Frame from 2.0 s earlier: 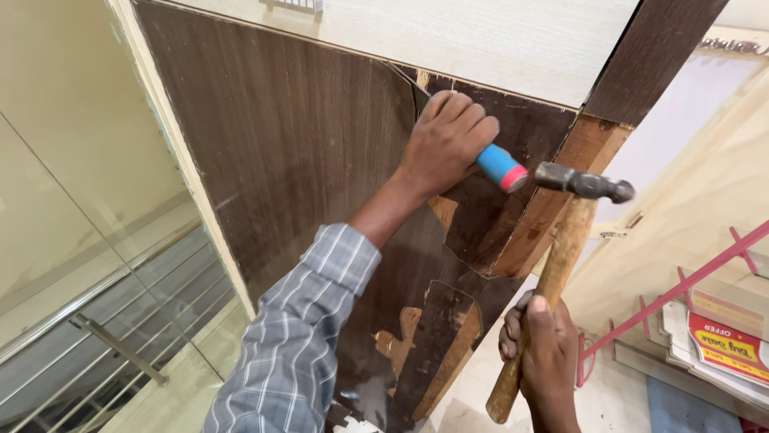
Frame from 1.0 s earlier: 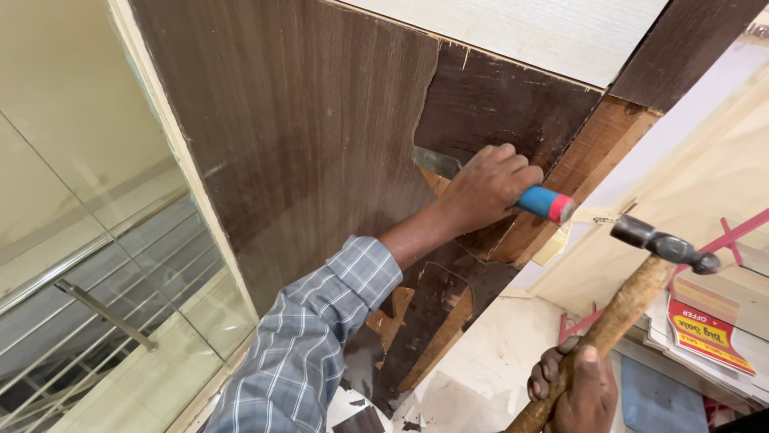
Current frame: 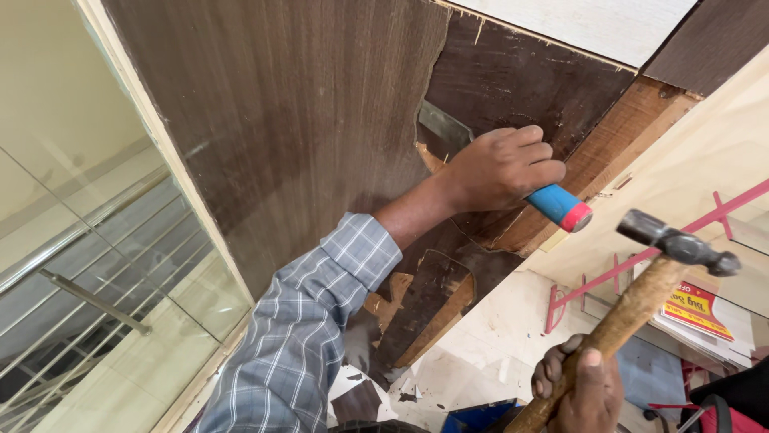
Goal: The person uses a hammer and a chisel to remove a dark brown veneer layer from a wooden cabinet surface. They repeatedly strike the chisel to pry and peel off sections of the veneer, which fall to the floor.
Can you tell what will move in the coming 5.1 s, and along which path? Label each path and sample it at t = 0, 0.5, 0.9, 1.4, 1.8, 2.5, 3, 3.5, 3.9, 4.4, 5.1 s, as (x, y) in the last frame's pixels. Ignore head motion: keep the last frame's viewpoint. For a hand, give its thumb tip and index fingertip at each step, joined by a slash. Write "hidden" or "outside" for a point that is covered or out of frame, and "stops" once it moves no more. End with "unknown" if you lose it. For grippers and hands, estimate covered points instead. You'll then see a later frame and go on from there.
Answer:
ball-peen hammer with wooden handle: (630, 313) (570, 304) (570, 286) (613, 300) (627, 316) (509, 318) (444, 357) (445, 401) (413, 421) (356, 405) (328, 368)
chisel with blue and pink handle: (502, 167) (495, 158) (494, 149) (490, 158) (481, 173) (360, 253) (378, 361) (373, 378) (339, 406) (308, 409) (269, 359)
left hand: (551, 177)/(543, 177) (550, 165)/(538, 169) (539, 156)/(530, 160) (526, 161)/(519, 165) (516, 171)/(511, 177) (384, 265)/(394, 254) (401, 371)/(404, 363) (387, 413)/(396, 397) (347, 432)/(358, 424) (310, 419)/(320, 416) (273, 369)/(293, 365)
right hand: (597, 352)/(571, 347) (548, 337)/(525, 339) (550, 314)/(526, 321) (584, 332)/(552, 329) (580, 335)/(550, 337) (483, 339)/(481, 338) (427, 392)/(438, 390) (417, 430)/outside outside outside (298, 400)/(319, 395)

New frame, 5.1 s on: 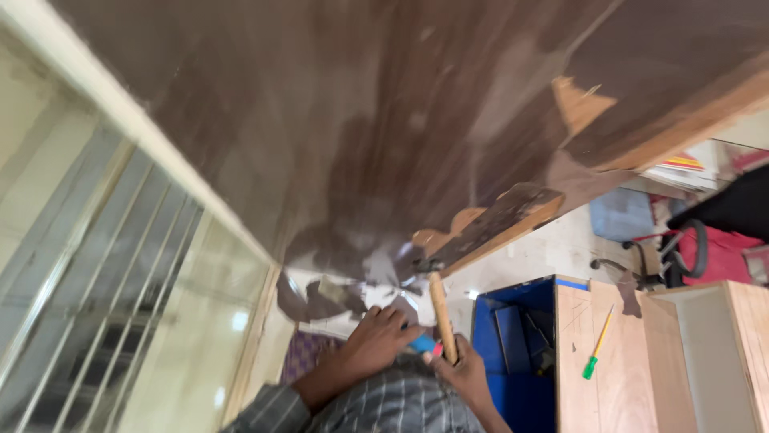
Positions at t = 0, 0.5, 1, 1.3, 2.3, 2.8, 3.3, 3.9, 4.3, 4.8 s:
ball-peen hammer with wooden handle: (443, 320) (513, 303) (697, 296) (757, 287) outside outside outside outside outside outside
chisel with blue and pink handle: (390, 331) (452, 243) outside outside outside outside outside outside outside outside
dark brown veneer piece: hidden hidden hidden hidden hidden hidden hidden outside outside (662, 10)
left hand: (400, 340)/(418, 330) (473, 270)/(501, 264) outside outside outside outside outside outside outside outside
right hand: (428, 358)/(442, 347) (493, 335)/(496, 320) (673, 327)/(648, 309) (734, 318)/(698, 300) outside outside outside outside outside outside

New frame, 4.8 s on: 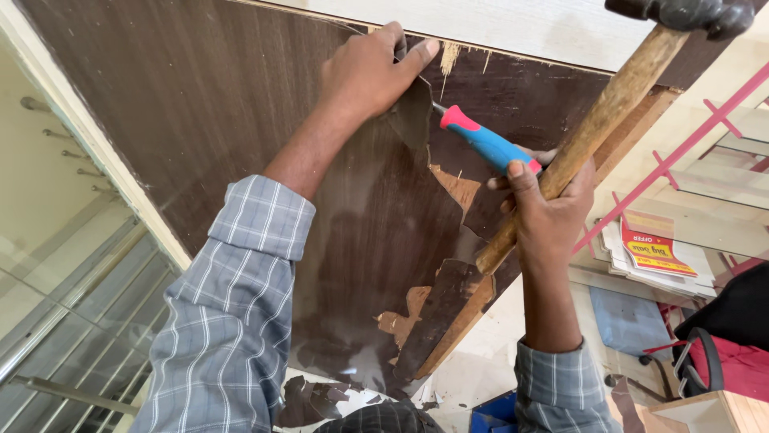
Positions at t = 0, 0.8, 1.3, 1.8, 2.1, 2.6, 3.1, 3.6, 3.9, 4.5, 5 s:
ball-peen hammer with wooden handle: (603, 117) (593, 131) (586, 103) (646, 166) (678, 194) (673, 215) (606, 205) (526, 213) (577, 237) (593, 240) (543, 176)
chisel with blue and pink handle: (463, 124) (457, 103) (452, 88) (462, 78) (451, 65) (450, 76) (449, 76) (421, 101) (406, 111) (428, 52) (414, 54)
dark brown veneer piece: (406, 111) (313, 215) hidden hidden hidden hidden hidden hidden hidden hidden hidden
left hand: (430, 43)/(396, 45) (299, 195)/(304, 171) (470, 109)/(492, 62) (522, 104)/(535, 40) (528, 82)/(517, 43) (525, 98)/(513, 53) (509, 88)/(501, 62) (469, 123)/(463, 109) (460, 125)/(444, 125) (501, 49)/(488, 37) (473, 54)/(460, 33)
right hand: (517, 158)/(547, 154) (529, 125)/(570, 124) (525, 91)/(569, 96) (608, 168)/(605, 157) (640, 238)/(625, 220) (637, 228)/(618, 222) (555, 227)/(556, 221) (505, 246)/(501, 243) (547, 264)/(541, 260) (568, 268)/(559, 263) (516, 214)/(513, 205)

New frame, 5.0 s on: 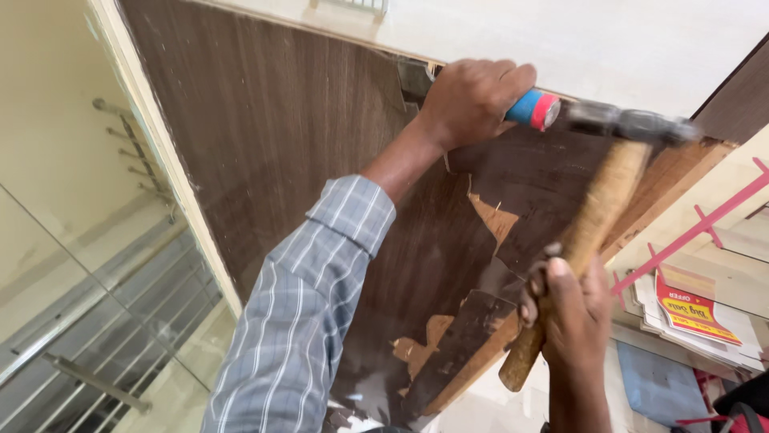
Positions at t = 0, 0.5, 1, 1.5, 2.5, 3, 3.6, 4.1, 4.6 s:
ball-peen hammer with wooden handle: (589, 229) (621, 216) (545, 216) (570, 207) (477, 97) (432, 118) (384, 148) (397, 263) (406, 348)
chisel with blue and pink handle: (475, 95) (457, 90) (440, 91) (436, 88) (400, 97) (368, 94) (336, 128) (359, 242) (388, 323)
dark brown veneer piece: hidden hidden hidden hidden (347, 78) (343, 76) (313, 110) (348, 273) hidden
left hand: (532, 103)/(523, 82) (510, 93)/(500, 79) (488, 109)/(487, 85) (480, 86)/(487, 59) (431, 108)/(445, 75) (363, 69)/(356, 52) (305, 104)/(285, 63) (336, 284)/(331, 267) (366, 355)/(353, 314)
right hand: (557, 261)/(554, 252) (563, 243)/(563, 239) (520, 243)/(520, 243) (518, 232)/(522, 232) (462, 104)/(459, 118) (421, 115)/(413, 105) (358, 174)/(362, 138) (371, 310)/(379, 270) (379, 398)/(391, 361)

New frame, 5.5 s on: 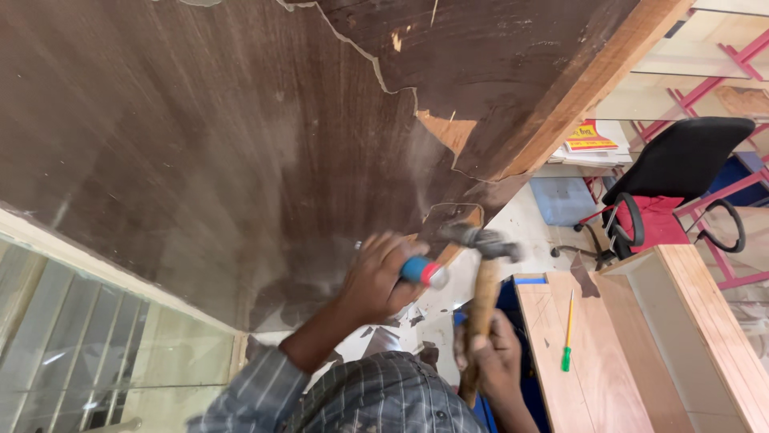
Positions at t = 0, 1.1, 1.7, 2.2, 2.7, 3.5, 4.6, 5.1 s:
ball-peen hammer with wooden handle: (481, 310) (764, 275) (758, 242) (679, 217) (661, 224) (610, 225) (658, 229) (768, 235)
chisel with blue and pink handle: (390, 259) (560, 111) (560, 104) (548, 99) (539, 98) (491, 103) (562, 97) (528, 87)
left hand: (415, 277)/(422, 247) (622, 120)/(643, 95) (613, 107)/(623, 91) (597, 95)/(605, 87) (586, 92)/(589, 87) (542, 96)/(551, 83) (616, 103)/(628, 94) (589, 91)/(596, 78)
right hand: (476, 337)/(468, 312) (742, 301)/(699, 279) (723, 267)/(681, 253) (665, 248)/(633, 243) (658, 247)/(628, 242) (623, 242)/(593, 244) (651, 252)/(616, 250) (734, 270)/(681, 261)

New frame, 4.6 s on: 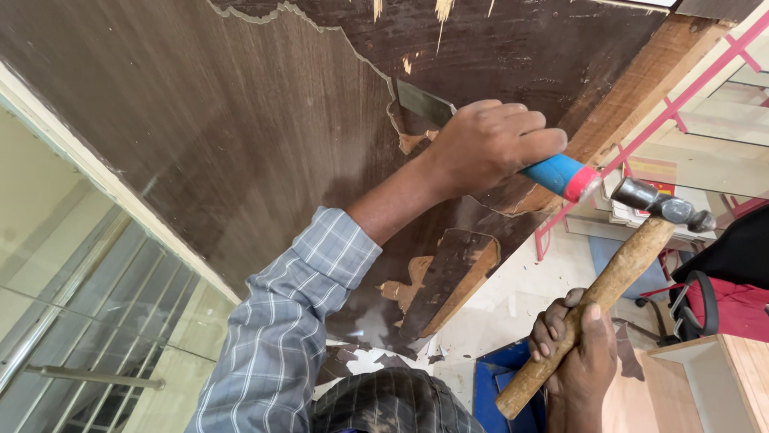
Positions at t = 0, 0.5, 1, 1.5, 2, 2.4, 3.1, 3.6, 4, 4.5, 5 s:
ball-peen hammer with wooden handle: (610, 285) (705, 304) (618, 259) (683, 278) (736, 270) (712, 254) (664, 240) (663, 253) (606, 250) (575, 242) (617, 232)
chisel with blue and pink handle: (493, 138) (470, 128) (499, 128) (524, 126) (517, 119) (513, 119) (497, 118) (498, 126) (488, 124) (470, 119) (465, 118)
left hand: (544, 150)/(549, 141) (528, 138)/(529, 126) (562, 145)/(562, 127) (578, 138)/(585, 119) (567, 128)/(573, 112) (559, 129)/(566, 109) (545, 130)/(552, 106) (529, 141)/(542, 121) (524, 115)/(530, 117) (514, 105)/(509, 115) (509, 98)/(496, 113)
right hand: (599, 307)/(569, 301) (662, 334)/(620, 319) (601, 296)/(567, 281) (667, 312)/(625, 297) (686, 293)/(651, 282) (668, 280)/(634, 275) (646, 267)/(616, 266) (611, 266)/(583, 270) (580, 265)/(553, 266) (572, 260)/(548, 266) (579, 255)/(555, 258)

